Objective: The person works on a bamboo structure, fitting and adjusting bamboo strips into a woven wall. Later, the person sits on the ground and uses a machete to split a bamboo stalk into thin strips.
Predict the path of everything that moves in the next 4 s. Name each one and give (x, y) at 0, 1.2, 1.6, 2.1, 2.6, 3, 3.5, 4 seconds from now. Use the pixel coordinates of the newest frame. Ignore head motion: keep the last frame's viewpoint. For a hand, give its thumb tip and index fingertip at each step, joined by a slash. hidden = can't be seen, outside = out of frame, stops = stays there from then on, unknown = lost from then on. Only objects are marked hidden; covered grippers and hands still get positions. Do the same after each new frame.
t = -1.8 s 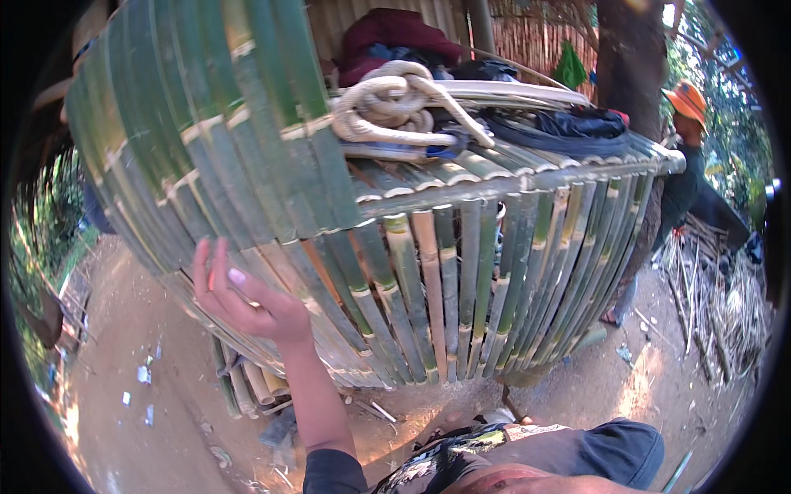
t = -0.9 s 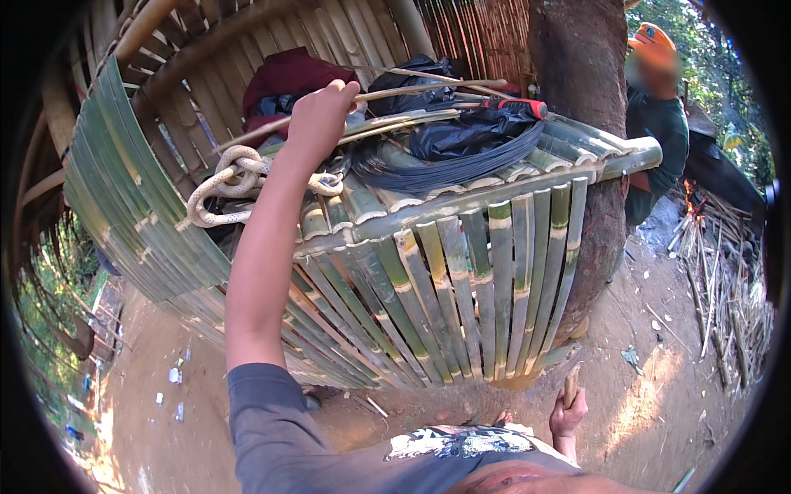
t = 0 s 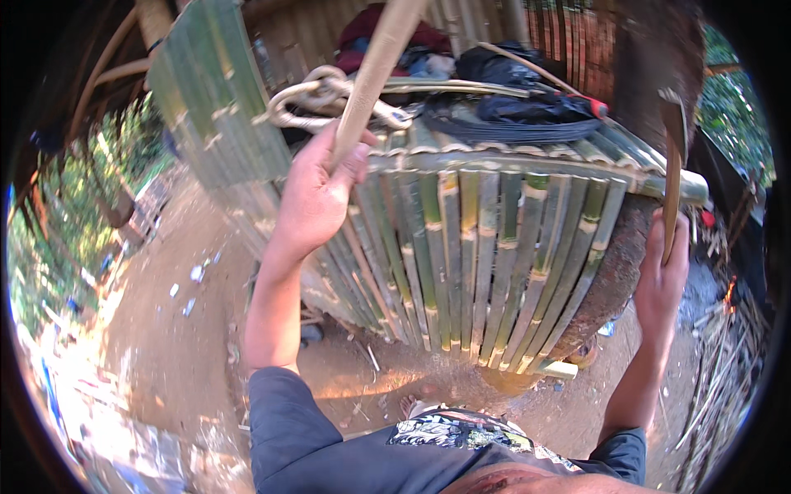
split bamboo strip: (384, 53) (296, 274) (340, 287) (351, 280) (389, 248) (410, 185) (343, 119) (305, 63)
wooden-handled hatchet: (672, 173) (439, 136) stops
left hand: (368, 146)/(374, 140) (242, 274)/(265, 261) (268, 264)/(277, 260) (276, 277)/(290, 261) (325, 300)/(354, 287) (401, 309)/(380, 293) (359, 238)/(373, 238) (318, 163)/(312, 156)
right hand: (657, 224)/(659, 216) (404, 324)/(395, 278) (425, 343)/(421, 323) (474, 304)/(464, 312) (476, 155)/(460, 167) outside/(325, 18) outside outside

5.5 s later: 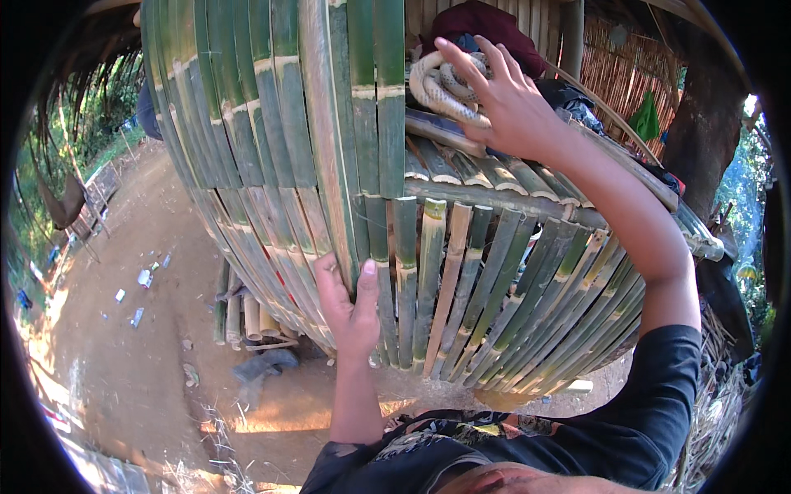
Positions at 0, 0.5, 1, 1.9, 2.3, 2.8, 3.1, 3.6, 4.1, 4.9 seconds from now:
split bamboo strip: (325, 117) (326, 116) (299, 112) (446, 100) (474, 89) (421, 99) (416, 97) (416, 97) (419, 91) (417, 36)
coiled white rope with blue-banded sheath: (450, 91) (449, 51) hidden hidden hidden hidden hidden hidden hidden hidden
left hand: (369, 261)/(349, 250) (356, 284)/(336, 273) (354, 289)/(335, 278) (460, 203)/(436, 191) (468, 209)/(443, 189) (410, 217)/(390, 201) (409, 210)/(397, 195) (401, 215)/(381, 201) (430, 208)/(395, 169) (435, 227)/(405, 195)
right hand: (464, 113)/(443, 44) outside (373, 13)/outside (462, 46)/(444, 51) (506, 54)/(506, 40) (407, 32)/(410, 41) (405, 22)/(405, 28) (404, 28)/(403, 33) (407, 31)/(410, 37) (402, 43)/(410, 47)

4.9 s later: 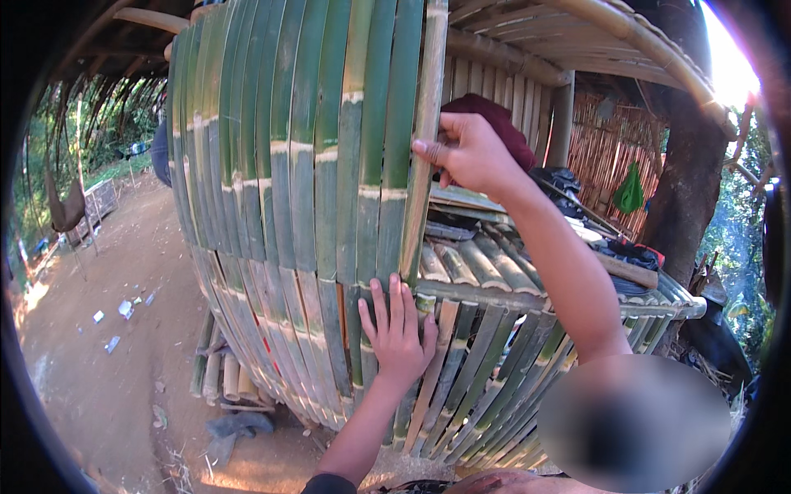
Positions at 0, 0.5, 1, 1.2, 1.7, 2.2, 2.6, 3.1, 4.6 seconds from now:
split bamboo strip: (425, 136) (429, 126) (429, 131) (430, 135) (428, 133) (427, 138) (427, 133) (424, 151) (401, 141)
left hand: (426, 317)/(401, 286) (429, 316)/(404, 285) (416, 330)/(411, 315) (385, 286)/(380, 274) (442, 71)/(402, 12) (448, 77)/(413, 21) (449, 77)/(434, 25) (446, 73)/(428, 21) (425, 72)/(429, 29)
right hand: (411, 144)/(418, 146) (416, 145)/(419, 143) (415, 142)/(419, 141) (416, 142)/(422, 148) (416, 144)/(429, 155) (418, 145)/(431, 161) (418, 142)/(433, 159) (413, 145)/(426, 155) (630, 253)/(617, 250)

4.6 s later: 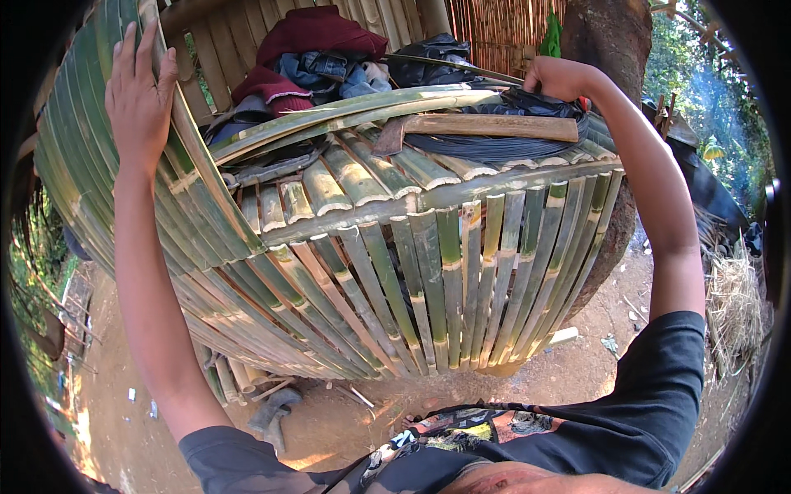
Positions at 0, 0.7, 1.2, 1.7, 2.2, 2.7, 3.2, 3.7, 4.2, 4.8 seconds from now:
split bamboo strip: (185, 123) (186, 117) (202, 127) (197, 96) (201, 98) (198, 100) (237, 77) stops
left hand: (171, 53)/(155, 18) (174, 52)/(158, 16) (182, 52)/(166, 13) (178, 30)/(172, 10) (170, 25)/(168, 15) (165, 23)/(163, 16) unknown
right hand: (545, 103)/(528, 103) (543, 105)/(528, 101) (513, 12)/(514, 14) unknown

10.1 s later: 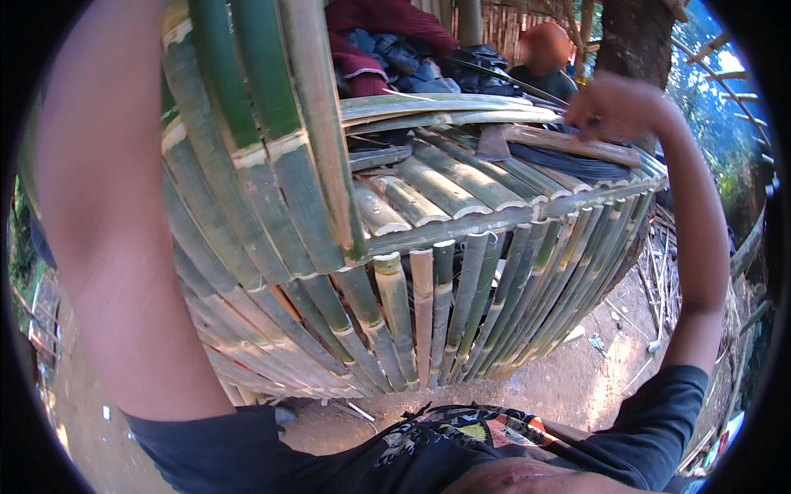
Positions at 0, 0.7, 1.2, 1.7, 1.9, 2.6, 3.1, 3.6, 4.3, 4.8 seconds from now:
split bamboo strip: hidden (334, 42) (323, 28) (315, 26) (317, 30) (315, 33) (318, 36) stops
wooden-handled hatchet: (562, 143) (567, 127) hidden hidden hidden outside outside outside outside hidden
right hand: (580, 135)/(574, 118) (617, 150)/(605, 135) outside outside outside outside outside outside outside outside

